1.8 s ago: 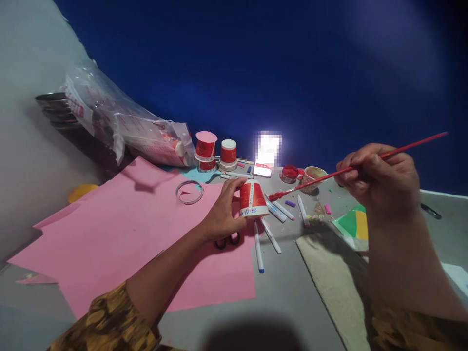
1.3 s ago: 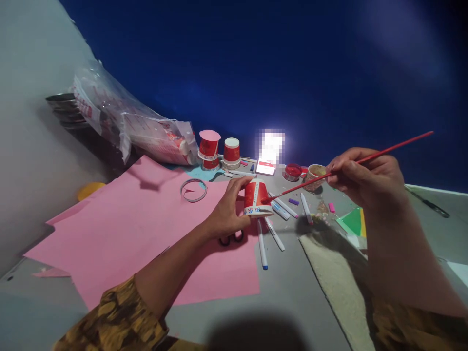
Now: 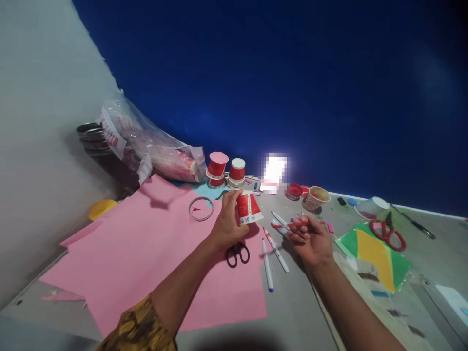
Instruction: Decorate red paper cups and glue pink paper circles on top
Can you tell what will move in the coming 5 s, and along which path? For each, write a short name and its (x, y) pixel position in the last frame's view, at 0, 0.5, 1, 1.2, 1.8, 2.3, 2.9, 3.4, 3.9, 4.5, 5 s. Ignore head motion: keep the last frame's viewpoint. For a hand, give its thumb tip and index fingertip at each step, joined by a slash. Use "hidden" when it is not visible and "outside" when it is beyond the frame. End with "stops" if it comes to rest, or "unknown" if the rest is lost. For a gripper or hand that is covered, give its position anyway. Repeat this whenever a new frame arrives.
red paper cup with white band: (249, 209) (250, 210) (249, 210) (253, 214) (253, 219) (254, 220) (254, 221) (255, 221) (255, 221) (254, 216) (250, 212)
long red paintbrush: (296, 225) (305, 213) (300, 213) (301, 213) (309, 217) (309, 218) (312, 218) (317, 218) (316, 217) (319, 213) (362, 187)
left hand: (243, 226)/(244, 190) (246, 228)/(247, 193) (244, 228)/(248, 193) (246, 233)/(254, 198) (249, 236)/(258, 203) (253, 237)/(258, 204) (253, 238)/(259, 204) (258, 239)/(259, 205) (255, 239)/(259, 205) (251, 234)/(255, 200) (249, 228)/(248, 197)
right hand: (305, 217)/(305, 224) (312, 216)/(307, 218) (310, 217)/(304, 220) (311, 216)/(305, 221) (313, 216)/(308, 222) (312, 216)/(307, 223) (315, 216)/(309, 222) (316, 217)/(310, 222) (319, 216)/(314, 221) (327, 209)/(320, 215) (332, 180)/(326, 186)

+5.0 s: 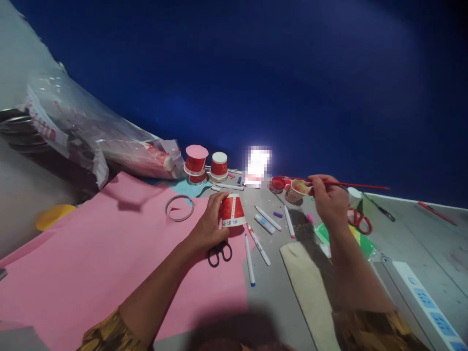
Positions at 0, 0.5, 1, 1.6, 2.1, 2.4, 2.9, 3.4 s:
red paper cup with white band: (233, 211) (232, 209) (231, 207) (232, 208) (231, 206) (231, 207) (233, 210) (245, 220)
long red paintbrush: (340, 185) (298, 157) (295, 155) stops
white marker with blue end: (249, 260) (249, 260) (249, 260) (249, 260) (249, 260) (251, 266) (272, 241) (282, 224)
left hand: (231, 228)/(230, 195) (233, 224)/(229, 192) (227, 223)/(225, 189) (233, 223)/(229, 192) (236, 222)/(227, 191) (233, 224)/(228, 192) (234, 227)/(232, 194) (239, 241)/(245, 205)
right hand: (313, 176)/(307, 182) (289, 162)/(288, 170) (294, 175)/(291, 179) (260, 254)/(267, 246) (261, 256)/(261, 242) (252, 262)/(246, 266) (263, 243)/(259, 239) (273, 220)/(267, 214)

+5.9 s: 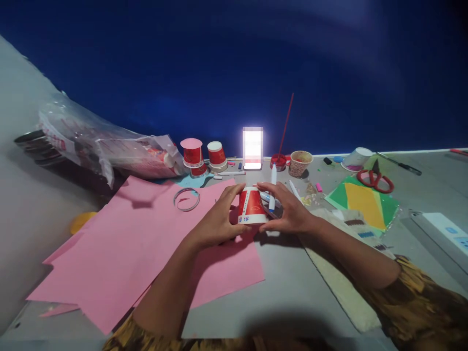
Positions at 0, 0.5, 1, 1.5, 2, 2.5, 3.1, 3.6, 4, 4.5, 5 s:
red paper cup with white band: (252, 206) (244, 200) (244, 202) (243, 203) (243, 203) (243, 204) (243, 203) (243, 204) (228, 192) stops
white marker with blue end: (273, 186) (286, 213) (274, 218) (272, 220) (271, 221) (269, 224) (270, 223) (272, 222) (266, 227) (251, 235) (251, 235)
white marker with red label: (256, 210) (256, 210) (256, 210) (256, 210) (256, 210) (256, 210) (256, 210) (256, 210) (256, 210) (256, 204) (259, 200)
left hand: (251, 228)/(249, 186) (238, 219)/(240, 183) (238, 221)/(241, 185) (249, 217)/(244, 188) (247, 217)/(242, 188) (249, 218)/(242, 188) (247, 217)/(242, 187) (249, 217)/(243, 188) (233, 203)/(222, 178) (241, 200)/(218, 177) (236, 202)/(220, 175)
right hand: (258, 234)/(257, 184) (272, 216)/(261, 208) (265, 219)/(260, 218) (264, 221)/(259, 222) (264, 221)/(259, 225) (263, 224)/(258, 227) (265, 222)/(260, 226) (266, 220)/(262, 222) (259, 223)/(257, 222) (264, 220)/(265, 216) (273, 210)/(258, 206)

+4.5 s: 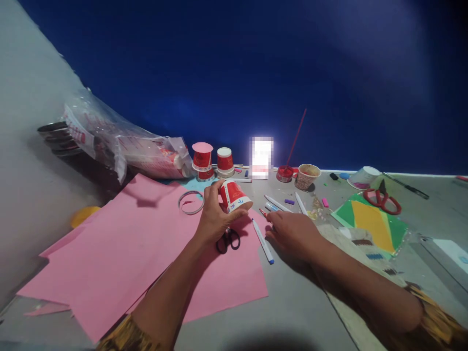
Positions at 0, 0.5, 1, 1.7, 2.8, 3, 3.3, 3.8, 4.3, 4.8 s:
red paper cup with white band: (235, 198) (235, 198) (245, 208) (247, 210) (249, 211) (248, 211) (248, 211) (249, 209) (257, 212) (258, 216)
white marker with red label: (265, 214) (272, 209) (282, 228) (277, 229) (277, 229) (283, 226) (286, 224) (301, 216) (281, 201) (279, 205)
left hand: (248, 208)/(227, 183) (243, 209)/(230, 181) (249, 218)/(244, 188) (255, 221)/(247, 189) (259, 223)/(248, 191) (259, 222)/(247, 190) (259, 222)/(247, 190) (252, 221)/(246, 190) (268, 242)/(249, 192) (265, 246)/(257, 194)
right hand: (269, 230)/(270, 226) (279, 221)/(265, 216) (280, 231)/(274, 231) (278, 230)/(271, 235) (279, 229)/(272, 236) (282, 227)/(276, 233) (283, 226)/(279, 230) (292, 216)/(288, 218) (269, 233)/(267, 191) (268, 237)/(265, 196)

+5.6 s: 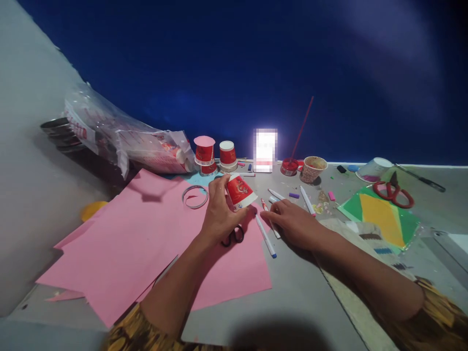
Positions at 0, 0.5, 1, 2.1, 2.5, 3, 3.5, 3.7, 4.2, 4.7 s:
red paper cup with white band: (241, 192) (241, 194) (246, 199) (253, 206) (253, 207) (253, 207) (252, 207) (253, 207) (252, 206) (233, 191)
white marker with blue end: (265, 236) (265, 243) (292, 213) (280, 227) (280, 229) (280, 230) (281, 229) (287, 226) (286, 227) (260, 235)
left hand: (243, 207)/(234, 177) (239, 211)/(236, 178) (247, 217)/(244, 182) (258, 227)/(255, 191) (257, 228)/(255, 191) (256, 228)/(256, 191) (258, 228)/(255, 191) (261, 227)/(255, 190) (259, 227)/(255, 190) (237, 201)/(226, 173)
right hand: (273, 222)/(264, 220) (267, 245)/(268, 250) (285, 211)/(284, 214) (272, 226)/(269, 230) (271, 229)/(270, 233) (270, 231)/(267, 235) (271, 230)/(269, 234) (276, 224)/(272, 229) (274, 226)/(272, 231) (264, 237)/(260, 237)

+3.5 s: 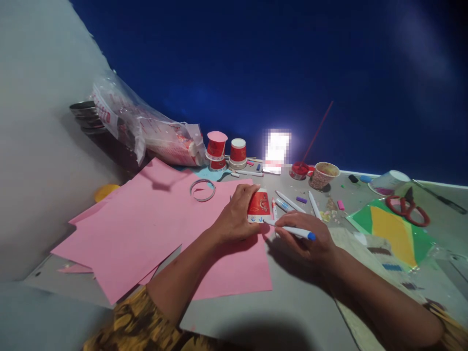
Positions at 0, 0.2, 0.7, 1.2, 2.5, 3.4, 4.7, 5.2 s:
red paper cup with white band: (259, 206) (260, 205) (259, 205) (242, 187) (247, 186) (249, 188) (243, 183) (237, 183)
long red paintbrush: (317, 134) (317, 134) (317, 134) (317, 134) (317, 134) (318, 133) (345, 134) (339, 153)
white marker with blue end: (290, 229) (296, 227) (295, 228) (263, 235) (273, 232) stops
left hand: (263, 227)/(263, 190) (267, 227)/(264, 189) (264, 226)/(264, 189) (245, 198)/(237, 169) (252, 195)/(238, 168) (252, 198)/(240, 172) (241, 197)/(237, 166) (232, 203)/(238, 163)
right hand: (277, 230)/(276, 234) (284, 224)/(280, 229) (282, 226)/(279, 231) (267, 237)/(263, 236) (320, 198)/(326, 206) (308, 137)/(308, 146) (345, 131)/(333, 142) (322, 164)/(313, 172)

